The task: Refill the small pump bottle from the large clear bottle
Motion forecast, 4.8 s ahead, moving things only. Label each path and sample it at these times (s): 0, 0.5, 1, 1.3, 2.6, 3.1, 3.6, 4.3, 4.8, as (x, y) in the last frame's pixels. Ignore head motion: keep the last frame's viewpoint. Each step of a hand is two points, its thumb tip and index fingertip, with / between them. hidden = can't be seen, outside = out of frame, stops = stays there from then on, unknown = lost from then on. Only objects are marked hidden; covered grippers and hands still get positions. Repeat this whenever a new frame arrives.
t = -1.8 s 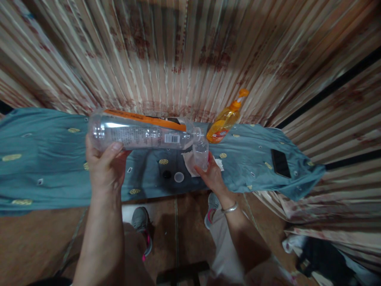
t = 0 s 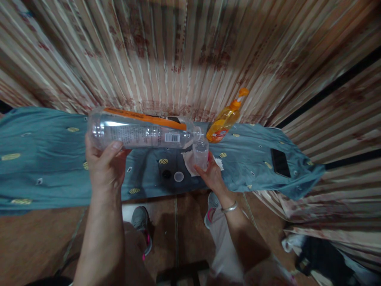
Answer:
large clear bottle with orange label: (142, 130) (141, 130) (141, 130) (141, 130) (141, 130) (142, 132) (140, 132) (141, 128) (144, 122)
left hand: (126, 143)/(104, 133) (127, 143)/(105, 133) (127, 143)/(105, 132) (128, 143)/(105, 134) (127, 143)/(105, 130) (127, 144)/(106, 136) (127, 143)/(105, 131) (123, 139)/(101, 124) (128, 132)/(108, 118)

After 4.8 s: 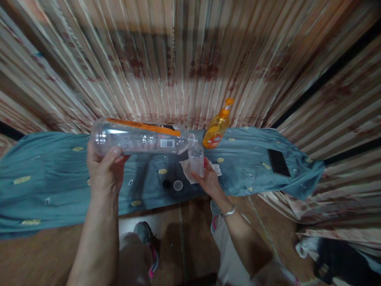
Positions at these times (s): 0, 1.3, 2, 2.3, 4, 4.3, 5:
left hand: (126, 149)/(108, 138) (132, 155)/(114, 142) (131, 156)/(112, 141) (132, 157)/(110, 142) (127, 160)/(110, 148) (128, 159)/(108, 144) (128, 159)/(103, 141)

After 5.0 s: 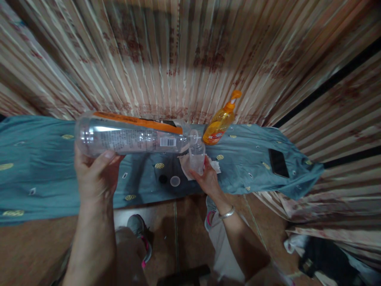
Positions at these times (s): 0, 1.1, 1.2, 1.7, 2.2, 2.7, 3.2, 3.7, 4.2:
left hand: (122, 151)/(93, 129) (122, 151)/(95, 136) (122, 151)/(95, 135) (121, 151)/(96, 137) (121, 152)/(96, 137) (122, 153)/(95, 134) (122, 152)/(96, 136) stops

